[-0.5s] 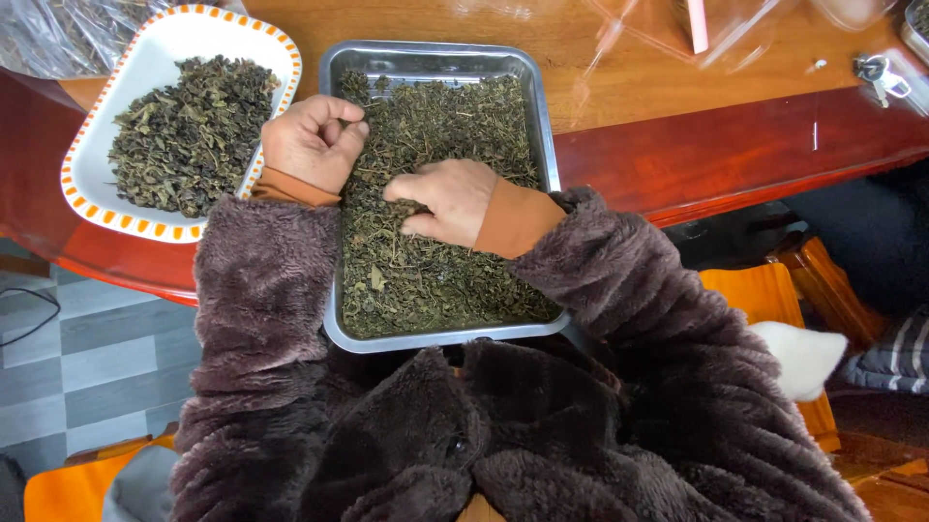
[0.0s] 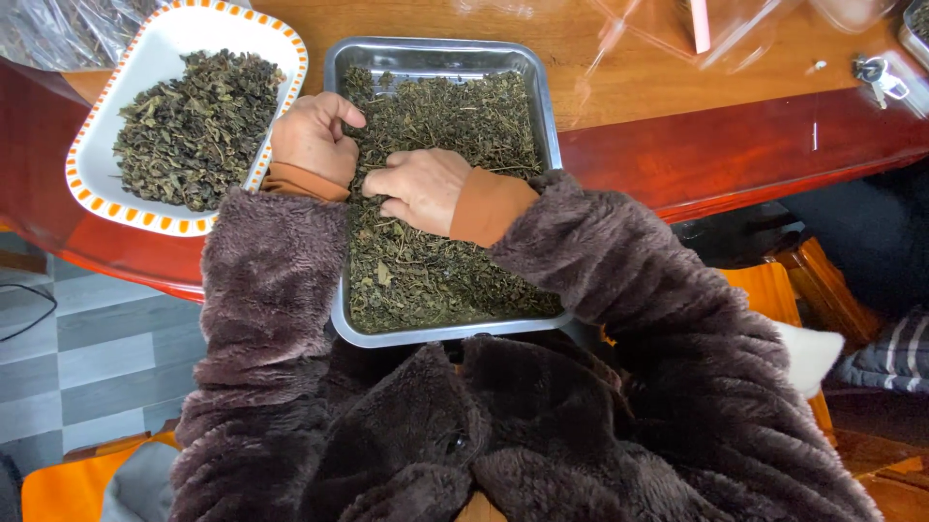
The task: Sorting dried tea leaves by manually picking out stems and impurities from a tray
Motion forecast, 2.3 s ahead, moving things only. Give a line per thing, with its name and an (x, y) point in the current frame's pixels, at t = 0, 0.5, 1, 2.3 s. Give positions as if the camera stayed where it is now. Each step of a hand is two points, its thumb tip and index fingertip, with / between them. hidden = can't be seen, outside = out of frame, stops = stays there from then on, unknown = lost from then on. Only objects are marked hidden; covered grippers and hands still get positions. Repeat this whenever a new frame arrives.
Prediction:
left hand: (336, 139)/(359, 123) (333, 140)/(354, 129) (349, 126)/(363, 119) (412, 170)/(415, 164)
right hand: (382, 208)/(374, 196) (410, 177)/(412, 183) (440, 170)/(437, 173) (473, 170)/(465, 171)

